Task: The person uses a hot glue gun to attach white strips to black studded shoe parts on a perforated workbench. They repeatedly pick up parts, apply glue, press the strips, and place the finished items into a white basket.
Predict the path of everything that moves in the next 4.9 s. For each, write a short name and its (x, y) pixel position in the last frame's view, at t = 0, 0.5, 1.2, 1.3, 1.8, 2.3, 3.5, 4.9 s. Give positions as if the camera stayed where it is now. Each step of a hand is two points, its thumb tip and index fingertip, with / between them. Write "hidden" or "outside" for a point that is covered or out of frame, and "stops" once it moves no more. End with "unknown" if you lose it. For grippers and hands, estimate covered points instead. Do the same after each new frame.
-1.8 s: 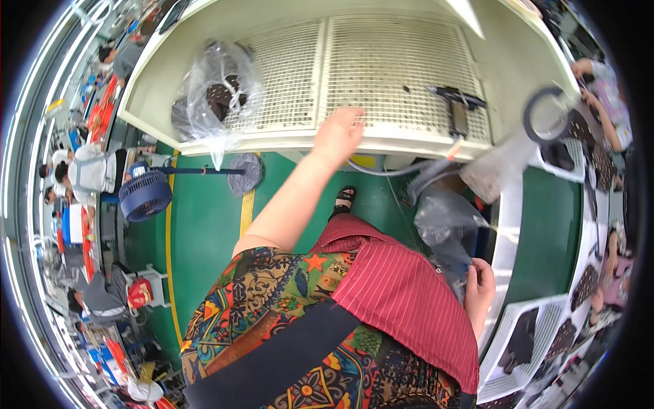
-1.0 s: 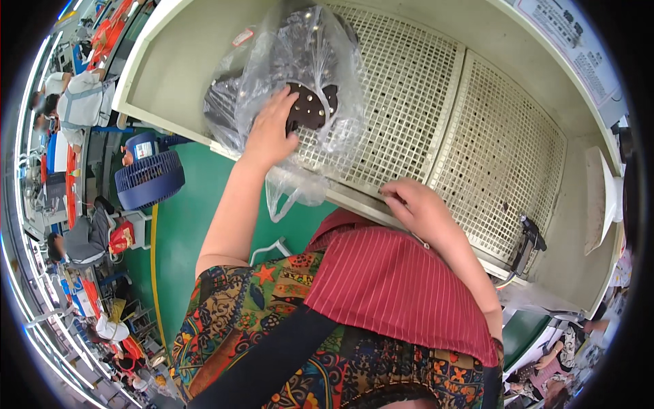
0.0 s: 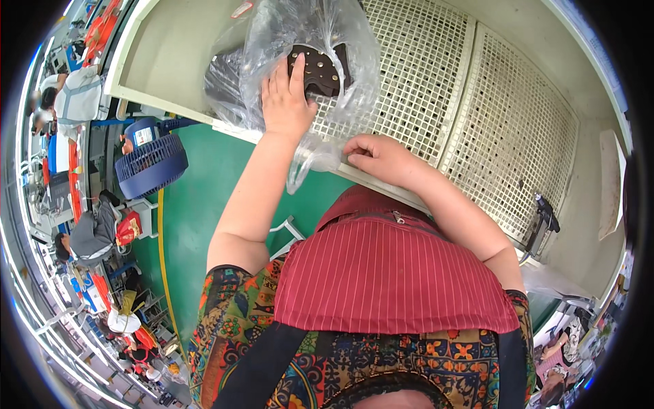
clear plastic bag: (307, 72) (310, 57) (378, 111) (392, 109) (444, 217) (369, 159) (277, 70) (292, 22)
stack of black studded shoe parts: (312, 72) (310, 59) (305, 191) (327, 214) (247, 202) (280, 44) (369, 44) (363, 52)
left hand: (307, 97)/(300, 56) (304, 84)/(300, 43) (239, 178)/(228, 132) (272, 224)/(256, 183) (152, 377)/(54, 278) (181, 56)/(176, 17) outside outside
right hand: (352, 160)/(348, 154) (377, 147)/(373, 139) (418, 81)/(407, 69) (402, 88)/(375, 80) (336, 97)/(321, 98) (461, 205)/(461, 204) (233, 144)/(232, 133) (431, 153)/(437, 137)

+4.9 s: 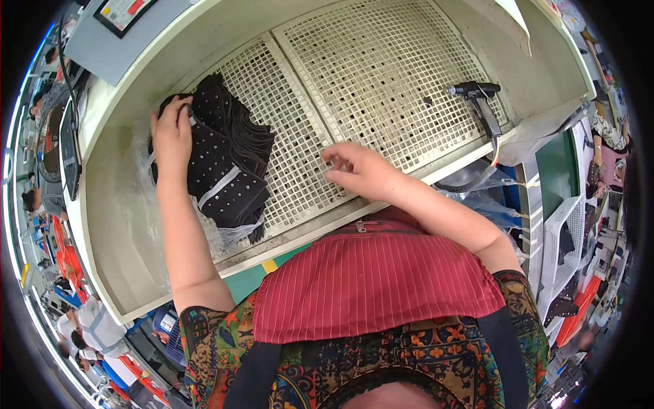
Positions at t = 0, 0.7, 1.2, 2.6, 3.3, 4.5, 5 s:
stack of black studded shoe parts: (225, 158) (202, 147) stops
black studded shoe part with white strips: (217, 164) (332, 123) (348, 114) (328, 111) (336, 113) (345, 133) (345, 133)
black glue gun with hose: (477, 94) (477, 94) (477, 94) (324, 39) (417, 61) (427, 152) (412, 146)
left hand: (184, 108)/(186, 100) (319, 54)/(314, 49) (349, 60)/(335, 40) (312, 119)/(306, 101) (311, 112)/(308, 97) (291, 187)/(281, 177) (271, 220)/(264, 211)
right hand: (327, 177)/(325, 156) (361, 134)/(359, 121) (436, 133)/(441, 104) (332, 66)/(331, 45) (424, 88)/(429, 68) (441, 183)/(432, 165) (426, 174)/(425, 155)

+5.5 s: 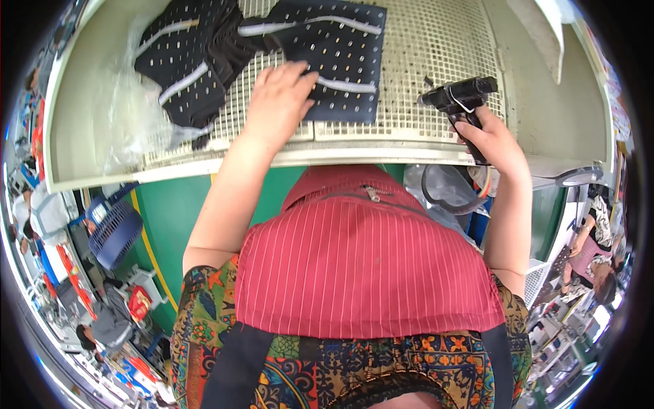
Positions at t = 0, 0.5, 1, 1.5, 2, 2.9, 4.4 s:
black studded shoe part with white strips: (332, 56) (347, 34) (383, 80) (451, 342) (407, 362) (330, 372) (263, 331)
left hand: (307, 100)/(316, 73) (310, 60)/(309, 47) (319, 60)/(325, 50) (443, 137)/(460, 126) (443, 248)/(456, 243) (405, 264)/(414, 272) (352, 278)/(355, 281)
right hand: (461, 125)/(459, 112) (473, 118)/(480, 107) (371, 76)/(373, 58) (443, 325)/(463, 310) (404, 351)/(419, 347) (324, 357)/(334, 353) (265, 308)/(262, 303)

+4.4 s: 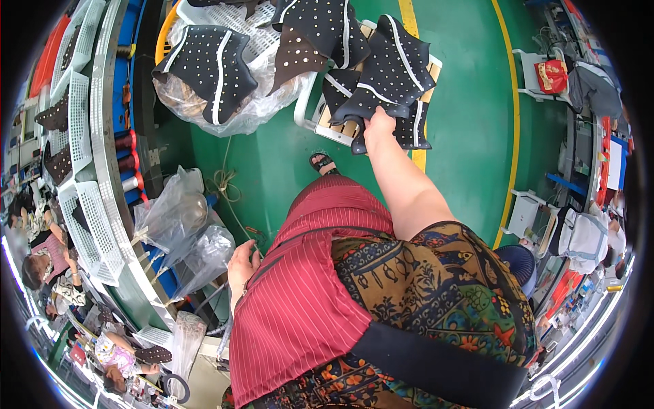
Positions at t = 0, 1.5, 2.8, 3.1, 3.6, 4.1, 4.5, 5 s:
black studded shoe part with tan-tipped white strip: hidden (367, 392) (328, 404) (303, 382) (301, 374) (306, 379) (307, 380) (307, 390)
black glue gun with hose: (233, 366) (233, 366) (235, 363) (235, 363) (234, 362) (287, 404) (297, 404) (272, 402)
left hand: (256, 254)/(251, 242) (347, 376)/(358, 380) (322, 397)/(324, 393) (282, 371)/(285, 367) (331, 374)/(330, 380) (330, 374)/(327, 377) (332, 373)/(330, 373) (330, 382)/(328, 387)
right hand: (379, 104)/(384, 104) (248, 336)/(249, 334) (220, 354)/(222, 355) (221, 354)/(221, 355) (228, 357)/(229, 349) (287, 400)/(285, 399) (298, 400)/(296, 402) (272, 397)/(269, 397)

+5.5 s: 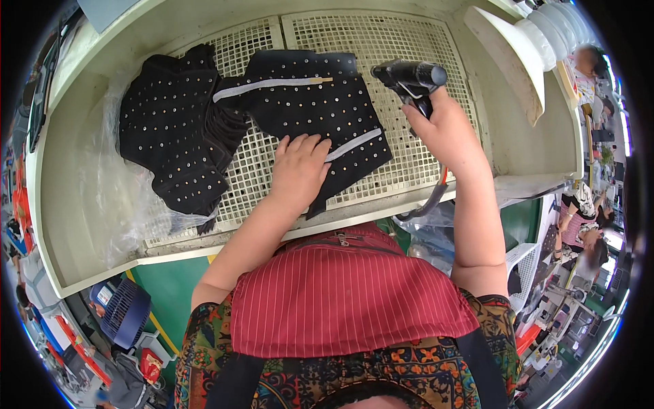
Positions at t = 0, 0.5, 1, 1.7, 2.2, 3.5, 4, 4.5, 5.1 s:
black studded shoe part with tan-tipped white strip: (312, 112) (317, 115) (326, 116) (326, 113) (320, 110) (421, 50) (433, 56) stops
black glue gun with hose: (409, 78) (439, 152) (439, 187) (442, 181) (468, 151) stops
left hand: (325, 166)/(327, 142) (323, 162)/(325, 139) (320, 151)/(326, 135) (321, 150)/(328, 133) (327, 158)/(330, 137) (383, 136)/(388, 98) (213, 140)/(197, 120) (226, 180)/(187, 151) (183, 210)/(149, 193)
right hand: (409, 109)/(419, 89) (434, 183)/(443, 164) (429, 218)/(433, 202) (437, 209)/(438, 191) (459, 166)/(456, 160) (450, 39)/(444, 29) (483, 60)/(473, 60) (340, 136)/(329, 124) (217, 187)/(229, 196)

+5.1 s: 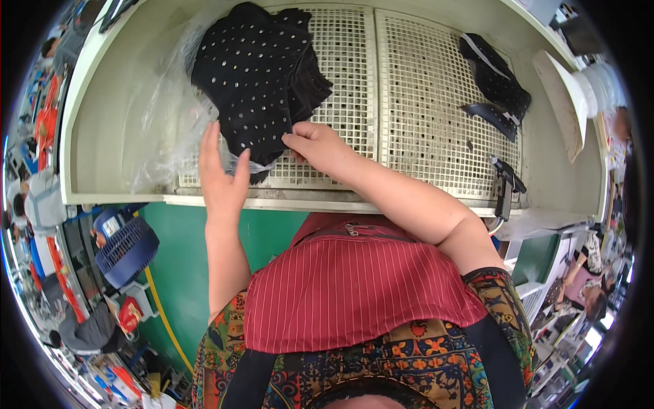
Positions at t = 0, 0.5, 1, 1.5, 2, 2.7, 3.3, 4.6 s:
plain black studded shoe part: (250, 87) (308, 128) (315, 124) (389, 119) (380, 113) (389, 112) (394, 113) (390, 117)
black glue gun with hose: (507, 177) (507, 177) (507, 177) (507, 177) (507, 177) (511, 147) (446, 53) (482, 201)
left hand: (242, 152)/(213, 122) (324, 73)/(324, 50) (340, 64)/(339, 56) (415, 68)/(415, 61) (350, 86)/(351, 58) (361, 96)/(354, 75) (360, 104)/(360, 79) (374, 149)/(386, 132)
right hand: (285, 139)/(293, 152) (364, 184)/(360, 183) (380, 177)/(368, 164) (429, 179)/(428, 160) (508, 203)/(519, 197) (501, 166)/(499, 156) (439, 79)/(445, 59) (477, 230)/(488, 211)

